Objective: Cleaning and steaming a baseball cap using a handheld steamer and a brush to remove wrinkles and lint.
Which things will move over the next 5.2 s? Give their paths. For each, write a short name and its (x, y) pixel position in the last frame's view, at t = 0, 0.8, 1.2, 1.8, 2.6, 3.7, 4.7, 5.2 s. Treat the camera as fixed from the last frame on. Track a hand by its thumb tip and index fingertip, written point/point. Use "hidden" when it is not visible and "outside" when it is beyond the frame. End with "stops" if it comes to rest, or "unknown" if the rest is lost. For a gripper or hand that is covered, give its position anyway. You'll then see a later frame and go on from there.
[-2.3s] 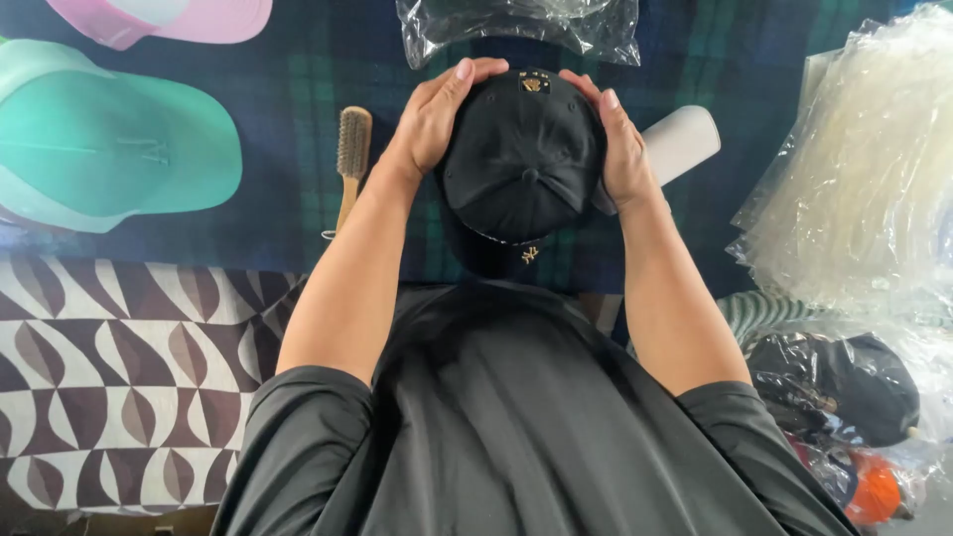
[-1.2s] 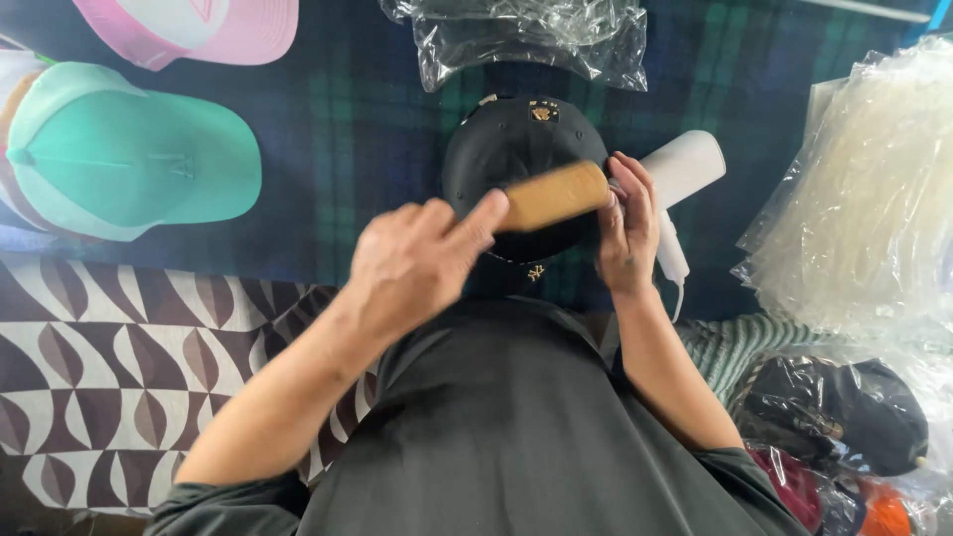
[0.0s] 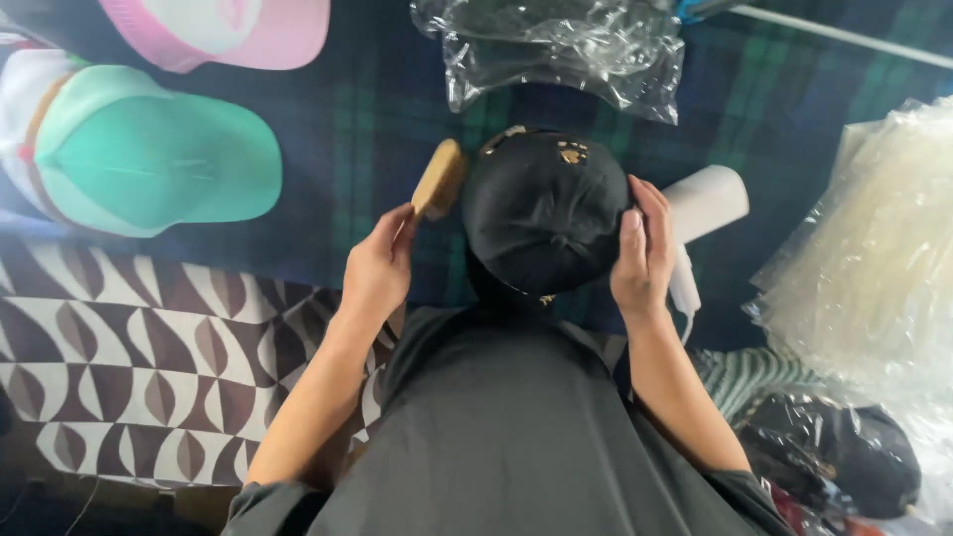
wooden bristle brush: (432, 191) (488, 103) (495, 223) (449, 247) (428, 195) (625, 134) (638, 204) (601, 230)
left hand: (405, 232)/(410, 207) (460, 142)/(459, 107) (448, 270)/(440, 231) (453, 298)/(455, 275) (417, 242)/(402, 219) (484, 232)/(473, 191) (484, 230)/(477, 172) (487, 227)/(478, 171)
right hand: (635, 214)/(635, 183) (635, 215)/(636, 187) (619, 220)/(635, 184) (617, 220)/(631, 183) (621, 226)/(641, 189) (649, 172)/(671, 134) (655, 221)/(649, 209) (616, 271)/(636, 238)

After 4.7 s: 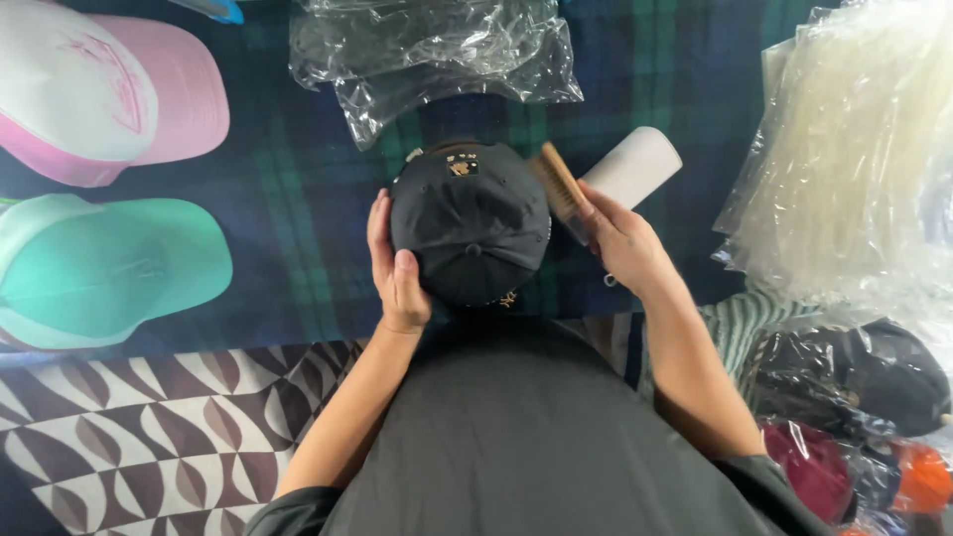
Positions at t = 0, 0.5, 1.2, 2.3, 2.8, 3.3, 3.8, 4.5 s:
black embroidered baseball cap: (469, 228) (466, 237) (470, 211) (476, 205) (478, 206) (486, 197) (486, 205) (480, 208)
wooden bristle brush: (566, 189) (520, 228) (561, 249) (552, 290) (600, 270) (428, 361) (450, 359) (433, 344)
left hand: (403, 254)/(385, 200) (408, 251)/(388, 198) (426, 277)/(429, 274) (427, 272)/(430, 273) (430, 272)/(432, 272) (425, 275)/(430, 271) (383, 275)/(429, 282) (422, 281)/(425, 282)
right hand: (583, 202)/(579, 191) (545, 263)/(551, 227) (564, 273)/(572, 243) (548, 321)/(560, 287) (589, 301)/(602, 294) (472, 367)/(446, 345) (488, 375)/(464, 349) (489, 347)/(462, 333)

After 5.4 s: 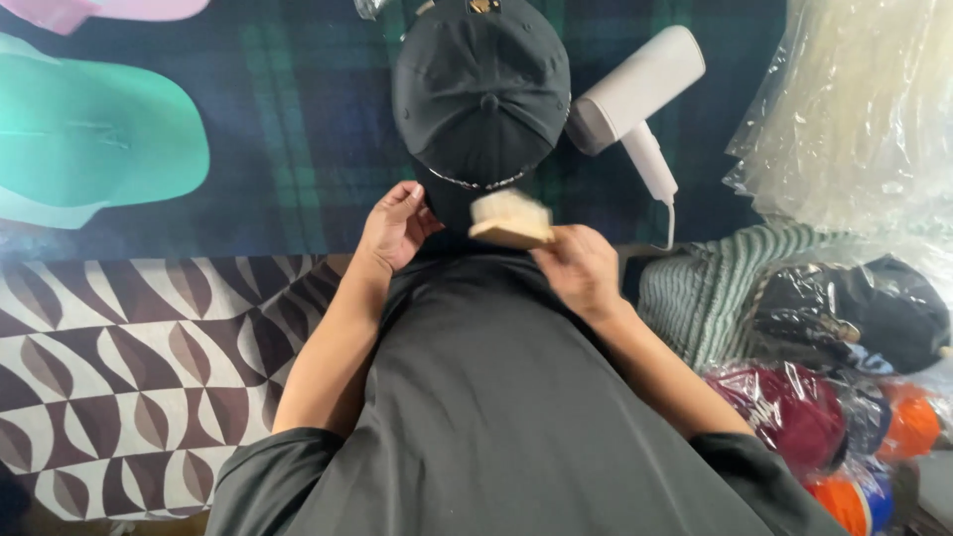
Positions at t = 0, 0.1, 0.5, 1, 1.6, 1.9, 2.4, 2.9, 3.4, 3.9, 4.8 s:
black embroidered baseball cap: (481, 109) (481, 97) (489, 106) (479, 116) (474, 122) (482, 118) (481, 59) (492, 106) (483, 103) (492, 103) (493, 102)
wooden bristle brush: (520, 228) (466, 222) (472, 228) (603, 139) (573, 29) (573, 62) (392, 102) outside (357, 86) (399, 91) (423, 154)
left hand: (421, 188)/(421, 192) (416, 185)/(418, 189) (422, 192)/(423, 194) (421, 190)/(421, 193) (423, 191)/(424, 193) (425, 183)/(427, 185) (453, 151)/(440, 107) (406, 17)/outside (345, 120)/(331, 86) (391, 149)/(359, 94) (419, 194)/(391, 153)
right hand: (535, 244)/(543, 237) (499, 233)/(498, 221) (510, 229)/(508, 213) (598, 176)/(604, 188) (586, 79)/(579, 105) (593, 77)/(592, 108) (446, 173)/(430, 109) (586, 60)/(581, 46) (582, 53)/(573, 40) (577, 64)/(567, 48) (584, 82)/(578, 57)

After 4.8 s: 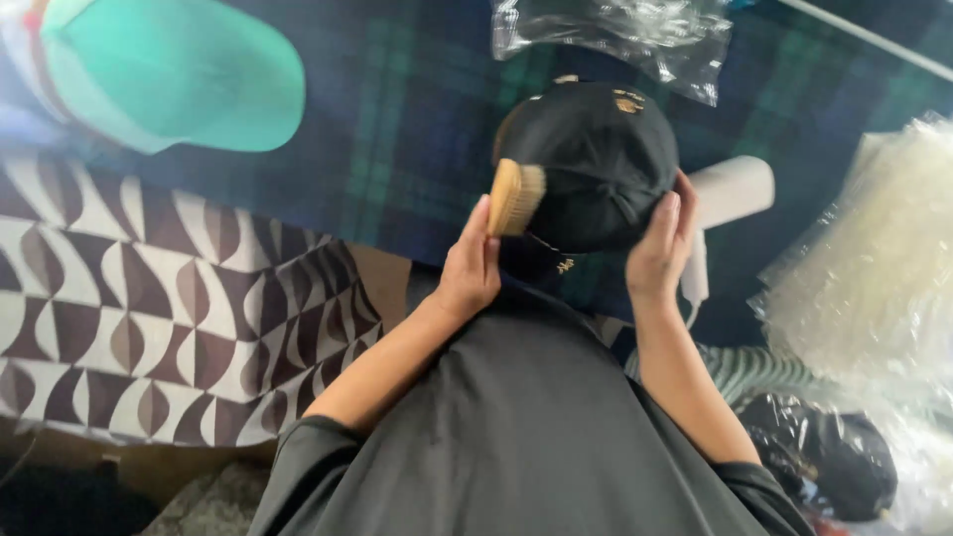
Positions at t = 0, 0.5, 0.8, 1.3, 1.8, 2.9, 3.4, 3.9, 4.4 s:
black embroidered baseball cap: (584, 179) (584, 179) (586, 178) (604, 145) (567, 189) (544, 183) (563, 180) (572, 162) (550, 157)
wooden bristle brush: (509, 205) (501, 196) (493, 154) (557, 197) (694, 62) (669, 178) (695, 167) (703, 156) (692, 150)
left hand: (492, 238)/(481, 195) (483, 234)/(474, 194) (474, 188)/(470, 149) (587, 244)/(573, 202) (486, 212)/(475, 188) (474, 203)/(485, 208) (475, 159)/(482, 129) (479, 138)/(494, 112) (476, 202)/(479, 202)
right hand: (676, 197)/(675, 171) (670, 200)/(667, 175) (676, 195)/(673, 174) (574, 238)/(587, 193) (722, 94)/(726, 79) (680, 196)/(666, 196) (677, 204)/(668, 185) (685, 193)/(665, 195) (690, 186)/(657, 200)

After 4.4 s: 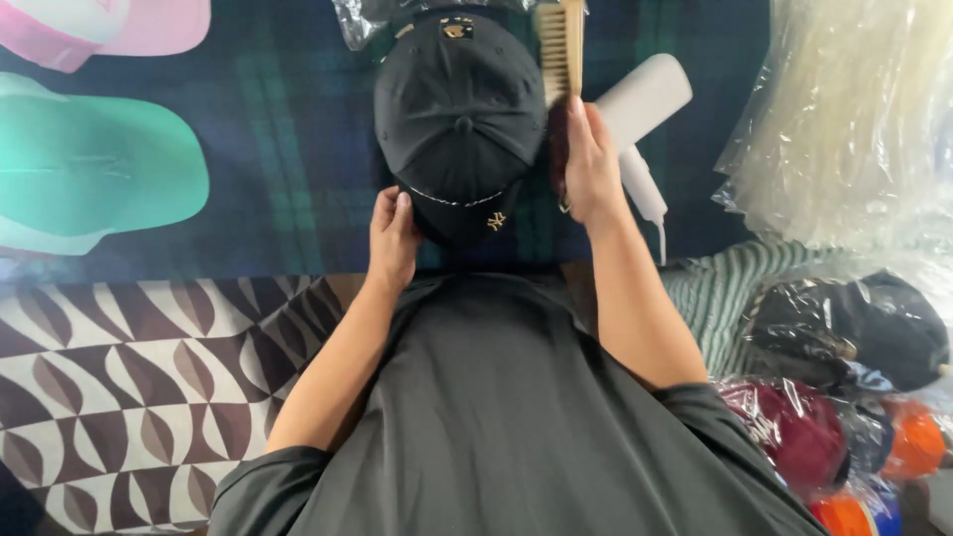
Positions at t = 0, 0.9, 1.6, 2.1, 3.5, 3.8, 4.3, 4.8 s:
black embroidered baseball cap: (460, 127) (464, 128) (471, 125) (476, 144) (472, 135) (454, 118) (465, 131) (448, 46)
wooden bristle brush: (566, 63) (436, 245) (465, 233) (604, 54) (599, 124) (624, 76) (605, 95) outside
left hand: (404, 196)/(409, 195) (366, 191)/(402, 203) (404, 195)/(412, 204) (409, 201)/(416, 208) (415, 198)/(402, 176) (394, 200)/(365, 168) (422, 186)/(372, 127) (419, 111)/(366, 33)
right hand: (578, 98)/(557, 127) (461, 264)/(474, 246) (488, 261)/(510, 240) (609, 101)/(642, 112) (538, 179)/(554, 182) (534, 158)/(561, 158) (552, 128)/(549, 126) (526, 22)/(536, 38)

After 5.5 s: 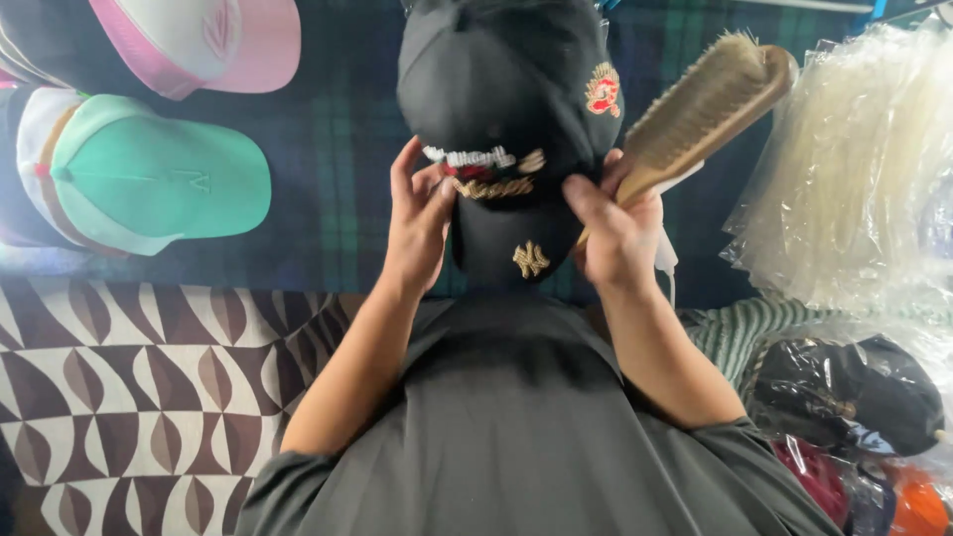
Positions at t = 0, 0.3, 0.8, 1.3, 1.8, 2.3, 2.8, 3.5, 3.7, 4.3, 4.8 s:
black embroidered baseball cap: (511, 131) (392, 177) (372, 194) (423, 206) (417, 208) (433, 242) (441, 284) (426, 217) (418, 216) (397, 177) (429, 181)
wooden bristle brush: (691, 125) (462, 198) (471, 224) (494, 215) (497, 232) (578, 232) (453, 206) (515, 127) (507, 127) (488, 225) (455, 238)
left hand: (449, 183)/(413, 139) (498, 372)/(371, 247) (385, 286)/(363, 267) (410, 293)/(383, 265) (373, 281)/(385, 257) (355, 268)/(358, 250) (383, 245)/(390, 222) (394, 261)/(362, 221) (386, 247)/(363, 228) (343, 212)/(327, 211) (379, 224)/(364, 222)
right hand: (572, 180)/(610, 196) (440, 256)/(458, 239) (509, 270)/(503, 242) (516, 261)/(518, 237) (525, 272)/(520, 246) (585, 272)/(605, 248) (474, 234)/(515, 215) (492, 183)/(526, 169) (483, 189)/(517, 177) (532, 257)/(530, 228) (491, 284)/(496, 254)

